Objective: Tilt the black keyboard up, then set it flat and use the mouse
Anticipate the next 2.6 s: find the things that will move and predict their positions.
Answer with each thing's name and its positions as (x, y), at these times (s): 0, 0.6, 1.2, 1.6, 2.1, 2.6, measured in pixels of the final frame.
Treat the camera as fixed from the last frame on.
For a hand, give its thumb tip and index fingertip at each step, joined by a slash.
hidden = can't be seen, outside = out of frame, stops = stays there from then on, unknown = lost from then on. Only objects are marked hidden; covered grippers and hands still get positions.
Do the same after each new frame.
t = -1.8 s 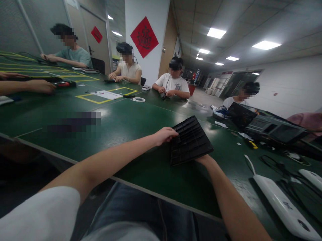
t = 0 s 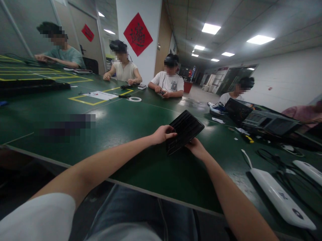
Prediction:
left hand: (176, 135)/(174, 131) (178, 141)/(176, 135) (168, 130)/(168, 127) (173, 132)/(172, 133) (174, 134)/(172, 138) (173, 138)/(172, 139)
right hand: (181, 143)/(180, 137) (181, 141)/(178, 137) (180, 141)/(176, 132) (180, 136)/(173, 133) (182, 140)/(177, 134) (182, 138)/(178, 134)

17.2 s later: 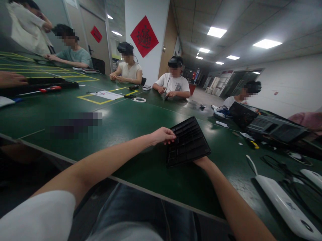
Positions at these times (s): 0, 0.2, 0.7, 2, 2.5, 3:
black keyboard: (187, 141) (187, 141) (188, 142) (189, 143) (167, 131) (152, 122)
black computer mouse: hidden hidden hidden hidden (218, 148) (203, 145)
left hand: (178, 138)/(175, 139) (178, 140)/(176, 140) (177, 139)/(173, 141) (181, 146)/(178, 142) unknown
right hand: (183, 141)/(182, 136) (182, 139)/(177, 135) (183, 143)/(181, 138) (184, 142)/(182, 135) (218, 149)/(220, 146) (203, 149)/(202, 142)

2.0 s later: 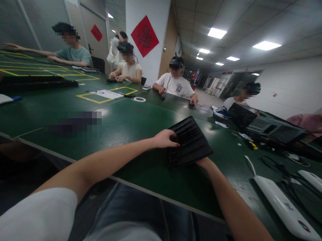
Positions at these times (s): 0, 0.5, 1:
black keyboard: (189, 143) (167, 131) (151, 122)
black computer mouse: hidden (217, 149) (202, 145)
right hand: (184, 142)/(182, 135) (217, 150)/(220, 147) (202, 149)/(201, 143)

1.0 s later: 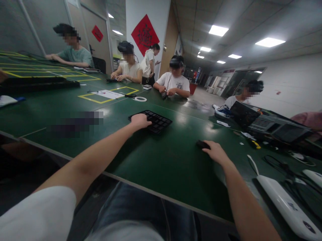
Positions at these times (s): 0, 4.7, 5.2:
black keyboard: (152, 122) hidden (166, 125)
black computer mouse: (203, 145) (223, 149) (196, 144)
right hand: (203, 148)/(202, 142) (222, 149)/(226, 145) (197, 148)/(194, 140)

